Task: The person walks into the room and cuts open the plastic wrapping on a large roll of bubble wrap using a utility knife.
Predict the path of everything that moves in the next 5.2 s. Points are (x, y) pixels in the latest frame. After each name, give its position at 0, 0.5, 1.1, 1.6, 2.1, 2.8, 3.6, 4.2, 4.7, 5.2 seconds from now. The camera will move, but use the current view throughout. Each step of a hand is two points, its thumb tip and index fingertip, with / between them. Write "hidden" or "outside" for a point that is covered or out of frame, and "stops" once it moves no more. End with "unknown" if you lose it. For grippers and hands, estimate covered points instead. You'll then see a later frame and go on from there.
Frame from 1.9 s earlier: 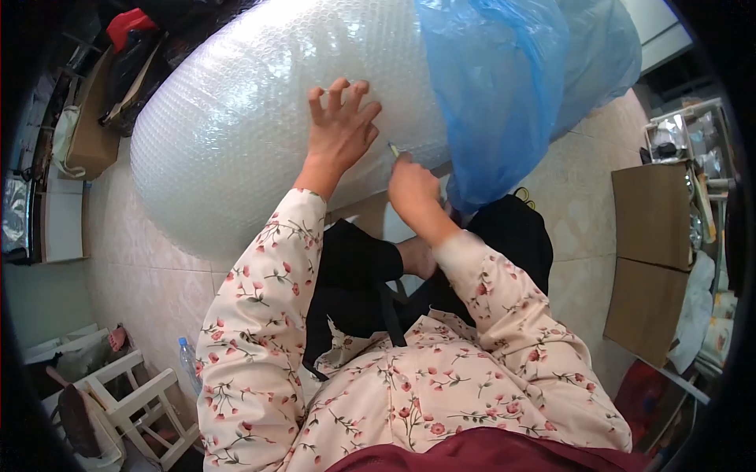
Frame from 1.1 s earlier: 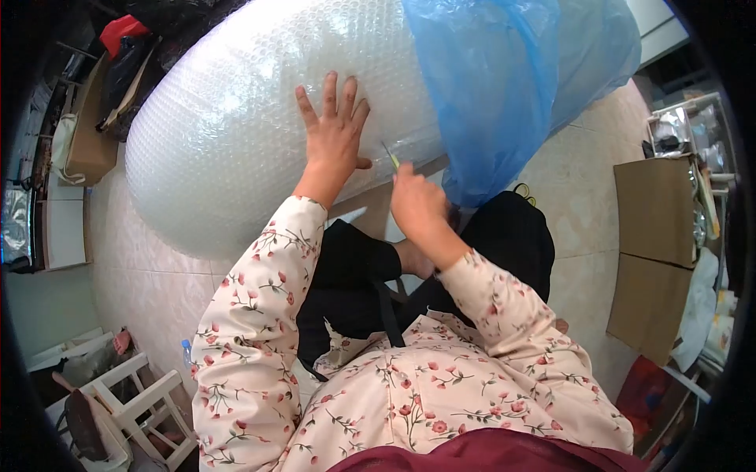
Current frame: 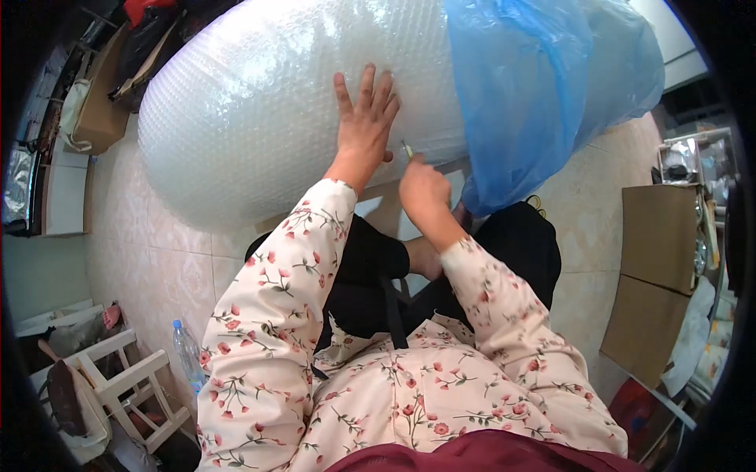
yellow utility knife: (409, 152) (406, 149) (408, 153) (408, 159) (410, 154) (424, 187) (485, 248) (477, 251) (462, 177) (553, 100)
large bubble wrap roll with blue plastic cover: (390, 83) (394, 77) (394, 83) (387, 82) (394, 76) (400, 74) (418, 64) (418, 64) (418, 64) (397, 35)
right hand: (410, 172)/(419, 171) (406, 165)/(416, 167) (409, 178)/(419, 177) (410, 173)/(418, 172) (414, 177)/(422, 175) (431, 204)/(442, 204) (486, 261)/(484, 272) (470, 268)/(474, 271) (444, 200)/(455, 187) (518, 85)/(547, 87)

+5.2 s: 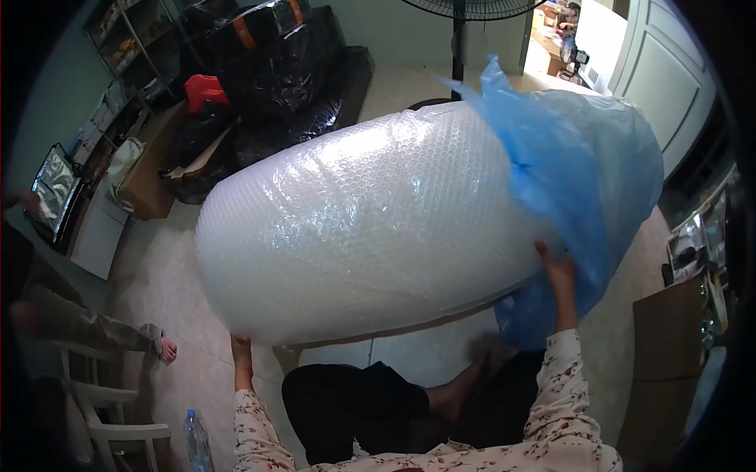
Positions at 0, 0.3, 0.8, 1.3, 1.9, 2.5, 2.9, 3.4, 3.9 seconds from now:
yellow utility knife: (563, 251) (577, 250) (501, 314) (475, 313) (460, 314) (454, 330) (452, 327) (455, 340) (448, 327)
large bubble wrap roll with blue plastic cover: (431, 212) (427, 224) (444, 258) (450, 260) (442, 261) (423, 264) (427, 266) (434, 264) (440, 270)
left hand: (247, 328)/(232, 319) (246, 337)/(243, 330) (290, 317)/(244, 300) (436, 293)/(436, 255) (435, 296)/(438, 258) (433, 301)/(437, 265) stops
right hand: (533, 245)/(559, 237) (546, 243)/(579, 235) (502, 325)/(505, 314) (473, 331)/(481, 328) (460, 332)/(470, 329) (453, 343)/(462, 341) (452, 347)/(462, 344) (453, 353)/(461, 349) (449, 348)/(457, 346)

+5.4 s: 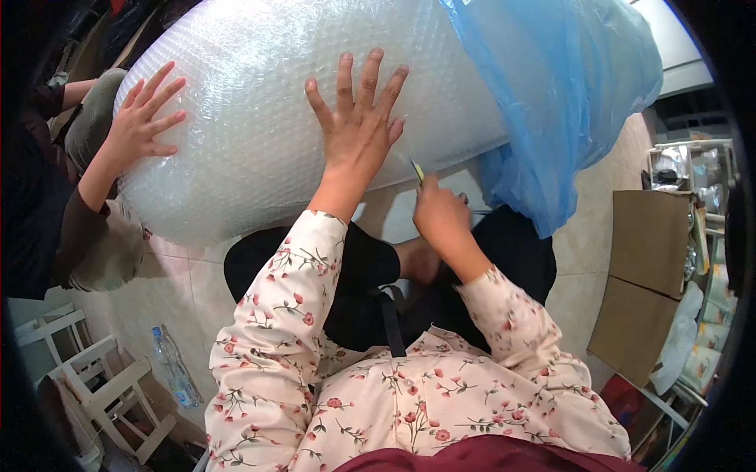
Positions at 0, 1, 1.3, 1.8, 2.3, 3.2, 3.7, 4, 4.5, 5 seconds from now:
yellow utility knife: (419, 173) (417, 166) (409, 161) (405, 166) (395, 147) (392, 150) (381, 147) (408, 176) (473, 87) (543, 47)
large bubble wrap roll with blue plastic cover: (384, 77) (399, 71) (389, 66) (383, 71) (378, 69) (376, 56) (380, 53) (389, 48) (371, 36) (363, 32)
left hand: (399, 124)/(403, 74) (382, 161)/(392, 135) (374, 152)/(385, 126) (365, 155)/(387, 129) (365, 149)/(384, 123) (361, 137)/(377, 114) (354, 134)/(368, 110) (357, 145)/(367, 109) (169, 187)/(152, 193) (169, 186)/(173, 182)
right hand: (423, 190)/(430, 188) (419, 185)/(429, 185) (410, 179)/(422, 180) (410, 186)/(414, 180) (402, 174)/(407, 168) (398, 176)/(402, 168) (386, 168)/(393, 162) (409, 192)/(418, 187) (460, 86)/(481, 64) (508, 46)/(543, 31)

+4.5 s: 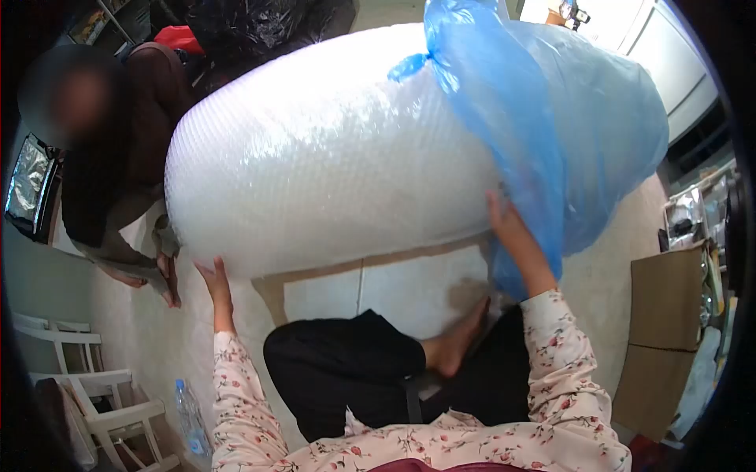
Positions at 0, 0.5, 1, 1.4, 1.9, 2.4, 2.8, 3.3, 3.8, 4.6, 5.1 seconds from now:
yellow utility knife: (503, 192) (564, 143) (537, 133) (517, 155) (514, 180) (453, 233) (440, 253) (424, 260) (433, 260) (411, 256) (420, 285)
large bubble wrap roll with blue plastic cover: (413, 142) (407, 139) (432, 143) (443, 160) (428, 156) (422, 171) (416, 174) (479, 150) (436, 164) (405, 185) (386, 198)
left hand: (214, 257)/(195, 257) (215, 257)/(217, 252) (189, 246)/(201, 245) (219, 202)/(181, 177) (400, 161)/(375, 124) (386, 171)/(377, 130) (392, 171)/(378, 131) (417, 183)/(377, 123) (407, 194)/(393, 144) unknown
right hand: (492, 193)/(510, 170) (534, 148)/(563, 124) (527, 156)/(541, 126) (509, 178)/(520, 152) (514, 199)/(515, 188) (455, 255)/(466, 253) (440, 276)/(452, 274) (422, 281)/(434, 279) (433, 278)/(446, 274) (413, 280)/(425, 281) (423, 306)/(439, 305)

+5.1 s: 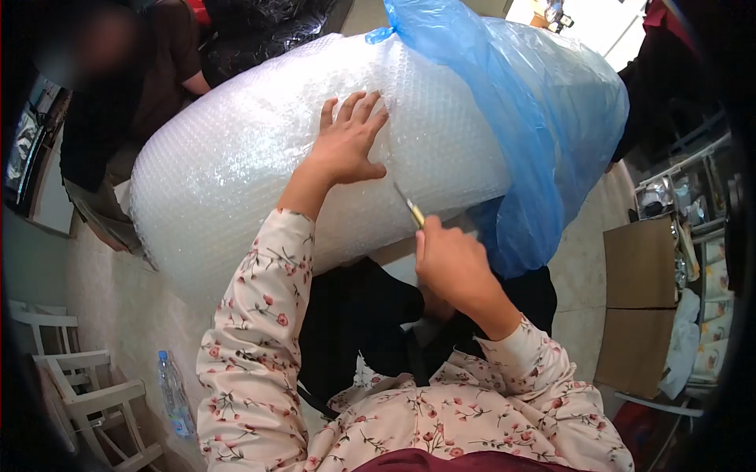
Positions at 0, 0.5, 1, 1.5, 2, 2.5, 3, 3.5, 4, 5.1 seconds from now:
yellow utility knife: (416, 214) (397, 171) (419, 244) (410, 239) (403, 231) (405, 234) (408, 242) (406, 227) stops
large bubble wrap roll with blue plastic cover: (384, 142) (380, 147) (384, 156) (399, 144) (401, 145) (390, 153) (386, 152) (393, 154) (390, 156) (386, 155)
left hand: (374, 170)/(381, 112) (375, 166)/(380, 107) (375, 160)/(377, 108) (394, 212)/(392, 198) (395, 209)/(389, 203) (393, 209)/(387, 204) (396, 205)/(387, 200) (398, 198)/(390, 196) (400, 199)/(392, 196) (404, 187)/(394, 187)
right hand: (420, 232)/(433, 233) (402, 197)/(410, 193) (417, 264)/(429, 263) (408, 257)/(417, 253) (399, 252)/(412, 247) (404, 253)/(415, 250) (405, 254)/(416, 250) (405, 243)/(416, 239) (409, 247)/(419, 244) (410, 248)/(419, 243)

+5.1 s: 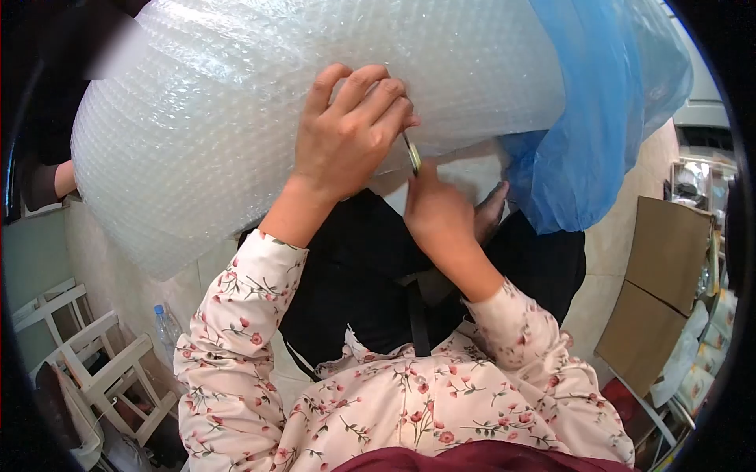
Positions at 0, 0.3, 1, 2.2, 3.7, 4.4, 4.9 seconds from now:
yellow utility knife: (413, 156) (414, 148) (438, 179) (447, 235) (422, 147) (432, 160) (408, 126)
large bubble wrap roll with blue plastic cover: (380, 65) (373, 66) (407, 63) (402, 53) (403, 52) (368, 52) (364, 57)
left hand: (410, 113)/(394, 112) (413, 109)/(396, 103) (390, 118)/(395, 114) (436, 230)/(438, 217) (378, 141)/(386, 123) (381, 137)/(384, 121) (383, 135)/(387, 120)
right hand: (418, 191)/(431, 184) (419, 186)/(432, 180) (442, 204)/(445, 204) (457, 254)/(440, 270) (424, 172)/(435, 175) (433, 182)/(443, 184) (405, 147)/(420, 143)

